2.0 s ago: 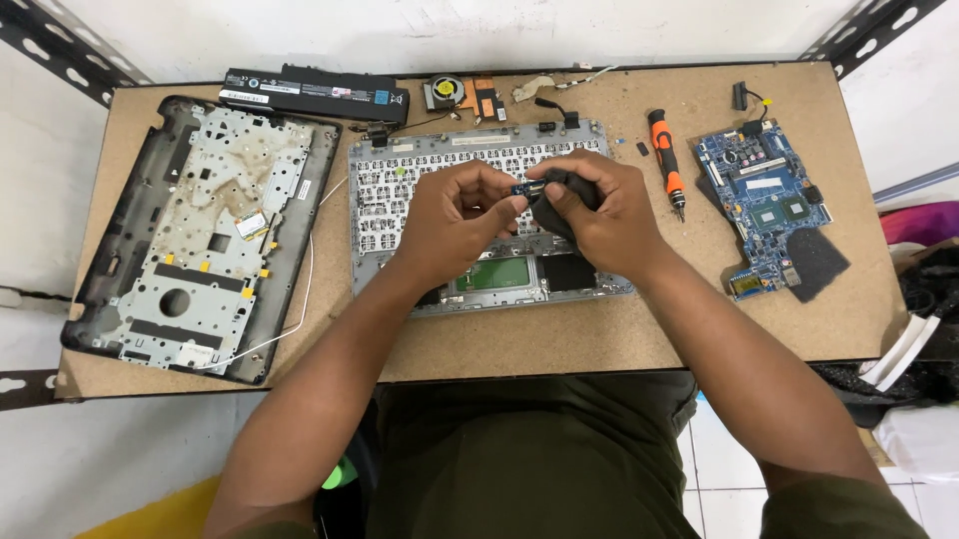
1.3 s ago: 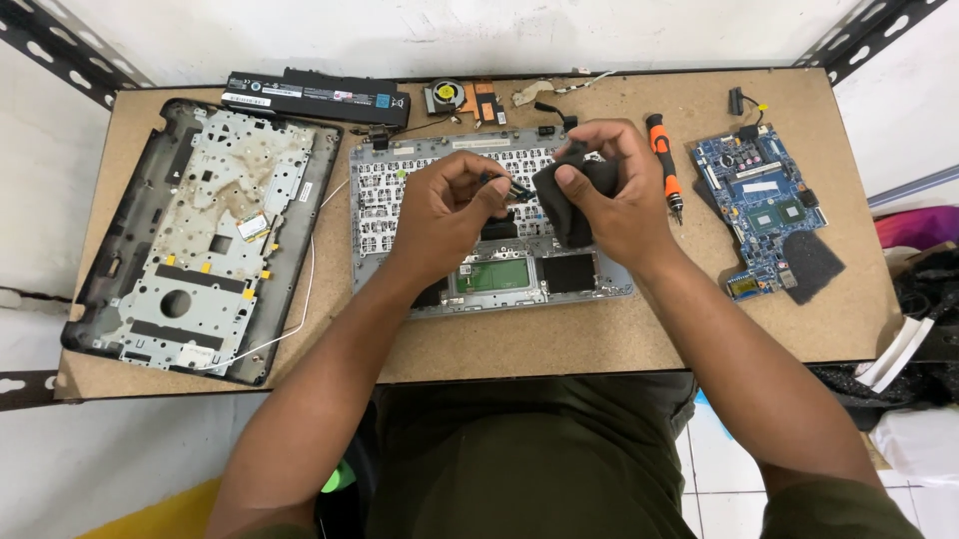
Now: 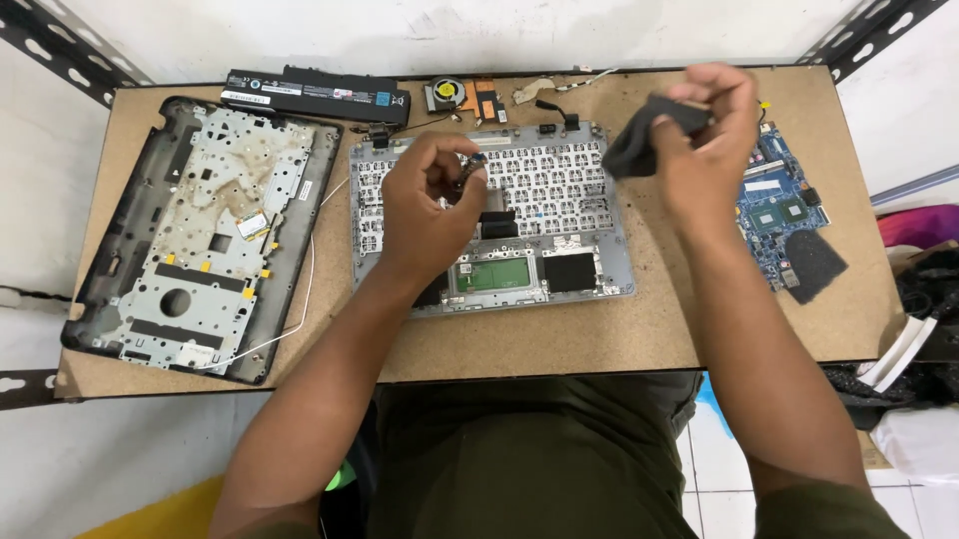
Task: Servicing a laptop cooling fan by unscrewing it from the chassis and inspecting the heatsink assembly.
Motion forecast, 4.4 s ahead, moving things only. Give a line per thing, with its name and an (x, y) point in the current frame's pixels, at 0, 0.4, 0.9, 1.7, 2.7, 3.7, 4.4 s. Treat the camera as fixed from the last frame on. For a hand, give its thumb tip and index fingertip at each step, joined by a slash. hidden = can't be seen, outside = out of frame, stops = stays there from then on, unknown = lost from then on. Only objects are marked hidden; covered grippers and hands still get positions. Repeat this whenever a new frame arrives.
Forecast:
small blue circuit board: (468, 169) (396, 134) (293, 126) (284, 174) (313, 188) (310, 178) (310, 178)
dark grey cleaning cloth: (647, 138) (698, 144) (675, 155) (651, 161) (644, 163) stops
left hand: (479, 171)/(476, 155) (419, 125)/(410, 104) (298, 134)/(291, 89) (283, 179)/(271, 175) (318, 189)/(328, 184) (475, 94)/(456, 77) (466, 98)/(449, 57)
right hand: (666, 129)/(693, 78) (724, 127)/(721, 86) (690, 130)/(680, 105) (670, 143)/(648, 121) (664, 144)/(639, 127) (661, 148)/(634, 133) (658, 146)/(634, 134)

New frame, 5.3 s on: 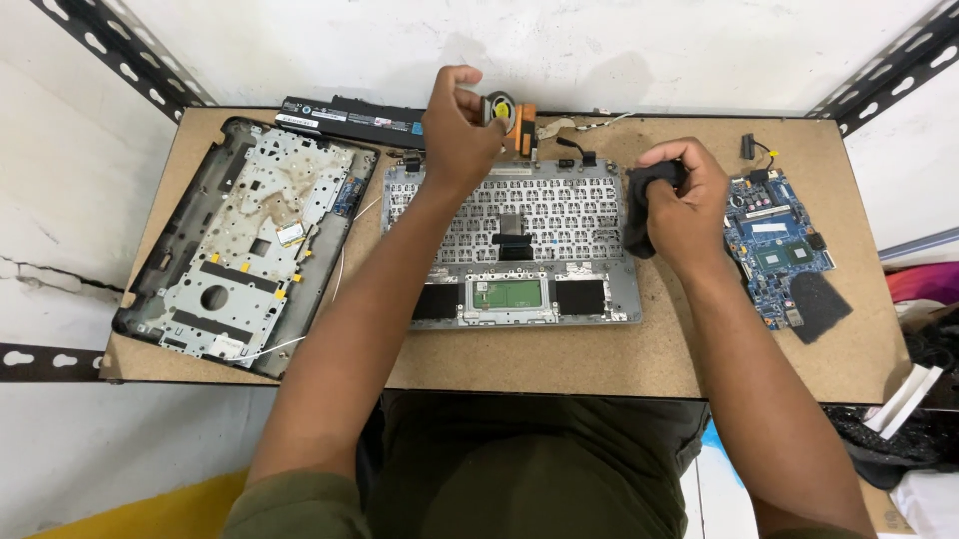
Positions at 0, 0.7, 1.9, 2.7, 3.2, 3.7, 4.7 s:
dark grey cleaning cloth: (646, 202) (630, 186) (603, 189) (597, 169) (583, 185) (595, 170) (581, 188)
cooling fan with copper heatsink: (509, 121) (480, 136) (510, 173) (534, 173) (544, 193) (542, 182) (536, 185)
left hand: (506, 122)/(481, 82) (501, 148)/(491, 140) (540, 181)/(522, 174) (546, 192)/(527, 190) (554, 205)/(537, 198) stops
right hand: (660, 184)/(642, 164) (647, 152)/(661, 148) (618, 194)/(620, 198) (603, 168)/(619, 159) (579, 199)/(604, 176) (610, 178)/(633, 165) (583, 211)/(593, 176)

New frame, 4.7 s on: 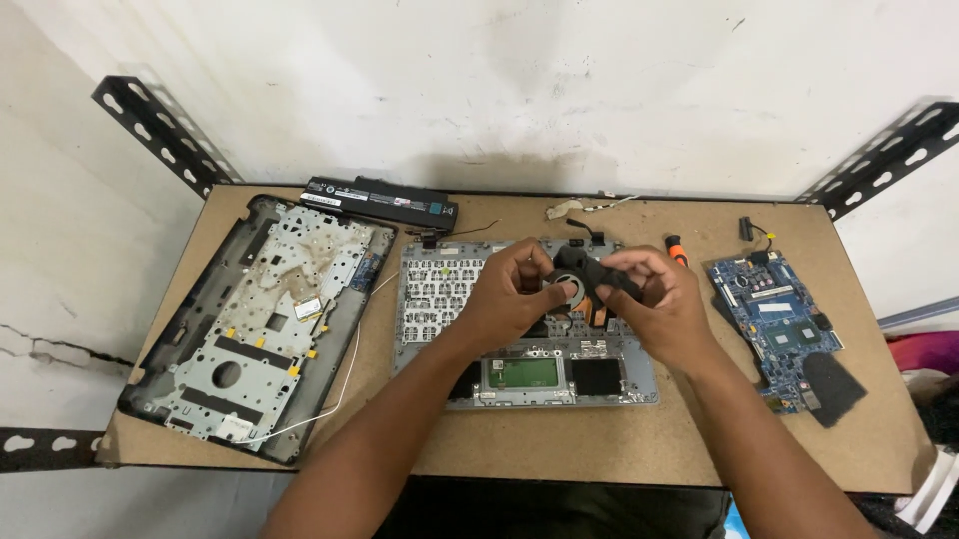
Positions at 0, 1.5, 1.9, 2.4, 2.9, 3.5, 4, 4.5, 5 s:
dark grey cleaning cloth: (596, 273) (609, 262) (605, 265) (606, 265) (607, 271) (621, 277) (650, 258) (624, 275) (610, 271)
cooling fan with copper heatsink: (580, 295) (580, 289) (578, 291) (578, 291) (580, 292) (581, 291) (570, 274) (573, 269) (570, 261)
left hand: (572, 286)/(557, 282) (564, 280)/(546, 279) (563, 281)/(544, 279) (562, 279)/(545, 279) (565, 284)/(547, 280) (566, 281)/(550, 279) (561, 271)/(544, 269) (567, 270)/(553, 263) (556, 265)/(551, 244)
right hand: (599, 294)/(608, 262) (612, 281)/(623, 255) (607, 288)/(617, 259) (605, 285)/(614, 257) (604, 285)/(614, 260) (593, 284)/(604, 264) (634, 255)/(649, 249) (619, 265)/(616, 264) (579, 290)/(599, 256)

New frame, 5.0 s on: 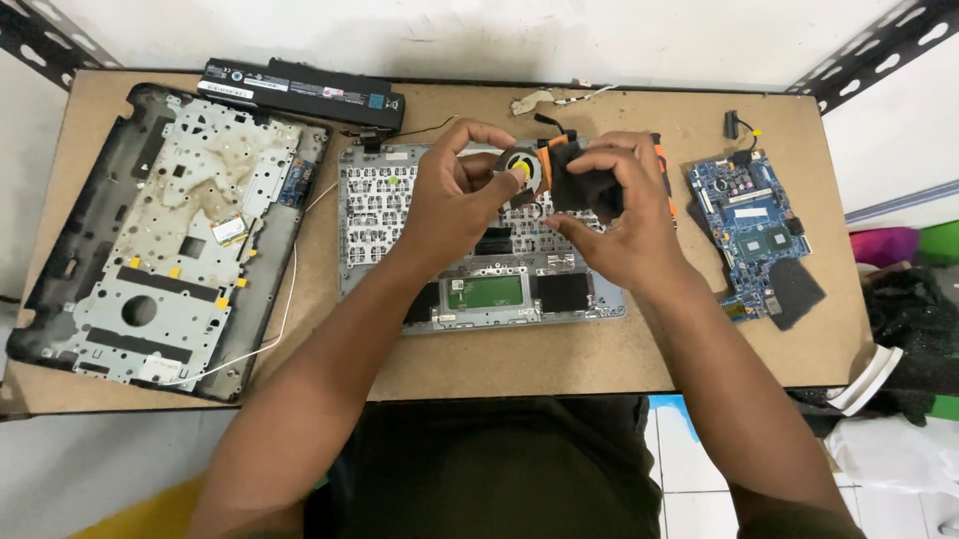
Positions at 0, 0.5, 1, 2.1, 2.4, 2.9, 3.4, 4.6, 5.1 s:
dark grey cleaning cloth: (584, 180) (592, 193) (611, 181) (622, 202) (626, 171) (605, 186) (590, 200) (601, 197) (585, 206)
cooling fan with copper heatsink: (539, 169) (530, 165) (535, 169) (557, 167) (545, 136) (542, 141) (552, 153) (562, 164) (565, 168)
left hand: (523, 174)/(517, 147) (510, 168)/(507, 142) (511, 170)/(511, 140) (520, 163)/(517, 141) (504, 156)/(499, 127) (515, 165)/(504, 157) (524, 175)/(513, 166) (531, 183)/(521, 172) (538, 193)/(536, 185)
right hand: (549, 202)/(573, 161) (560, 193)/(567, 185) (614, 168)/(591, 158) (584, 174)/(592, 183) (603, 163)/(628, 136) (591, 170)/(590, 166) (586, 186)/(561, 191) (569, 182)/(583, 176) (551, 194)/(563, 189)

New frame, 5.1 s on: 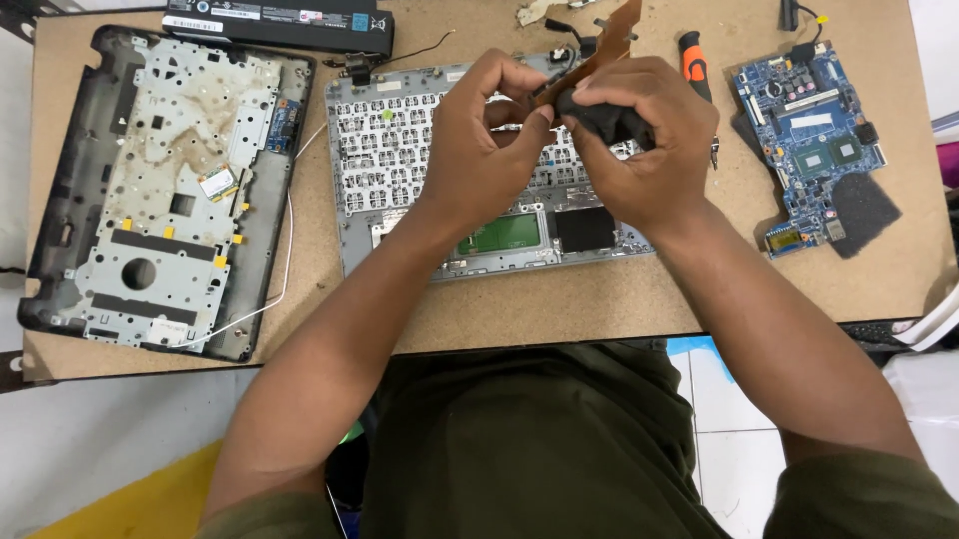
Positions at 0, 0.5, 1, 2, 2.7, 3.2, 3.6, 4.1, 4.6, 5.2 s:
dark grey cleaning cloth: (607, 118) (600, 121) (649, 111) (719, 88) (694, 75) (667, 155) (716, 132) (622, 180) (618, 175) (639, 190)
cooling fan with copper heatsink: (581, 72) (578, 73) (578, 82) (557, 68) (551, 77) (553, 83) (550, 83) (550, 83) (544, 74) (544, 76)
orange and black screwdriver: (698, 81) (698, 81) (694, 84) (690, 87) (704, 31) (711, 65) (762, 46) (725, 45) (688, 83) (720, 52)
left hand: (550, 108)/(546, 97) (546, 103)/(539, 95) (542, 98)/(532, 93) (522, 89)/(512, 77) (511, 85)/(511, 69) (516, 78)/(516, 62) (514, 81)/(513, 68) (513, 80)/(511, 68) (505, 75)/(505, 57) (509, 77)/(505, 61)
right hand: (565, 108)/(579, 98) (554, 111)/(575, 98) (605, 84)/(631, 86) (664, 94)/(716, 85) outside/(741, 15) (715, 33)/(703, 51) outside/(734, 29) (723, 19)/(701, 30) (637, 149)/(647, 97) (689, 76)/(675, 63)

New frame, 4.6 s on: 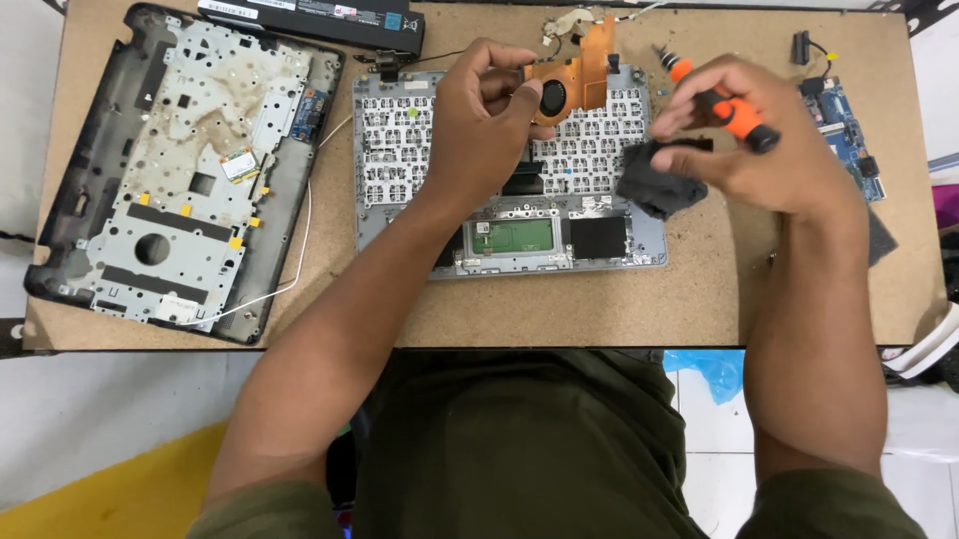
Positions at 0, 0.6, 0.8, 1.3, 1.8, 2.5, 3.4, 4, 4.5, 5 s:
dark grey cleaning cloth: (664, 177) (683, 191) stops
orange and black screwdriver: (718, 102) (747, 75) (750, 83) (679, 112) (668, 114) (678, 113) (685, 116) stops
right hand: (656, 163)/(670, 114) (709, 97)/(698, 84) (766, 47)/(702, 53) (655, 93)/(627, 77) (642, 98)/(617, 80) (650, 94)/(623, 81) (655, 92)/(627, 87) (654, 96)/(628, 90) (655, 97)/(626, 89) (660, 91)/(630, 89)

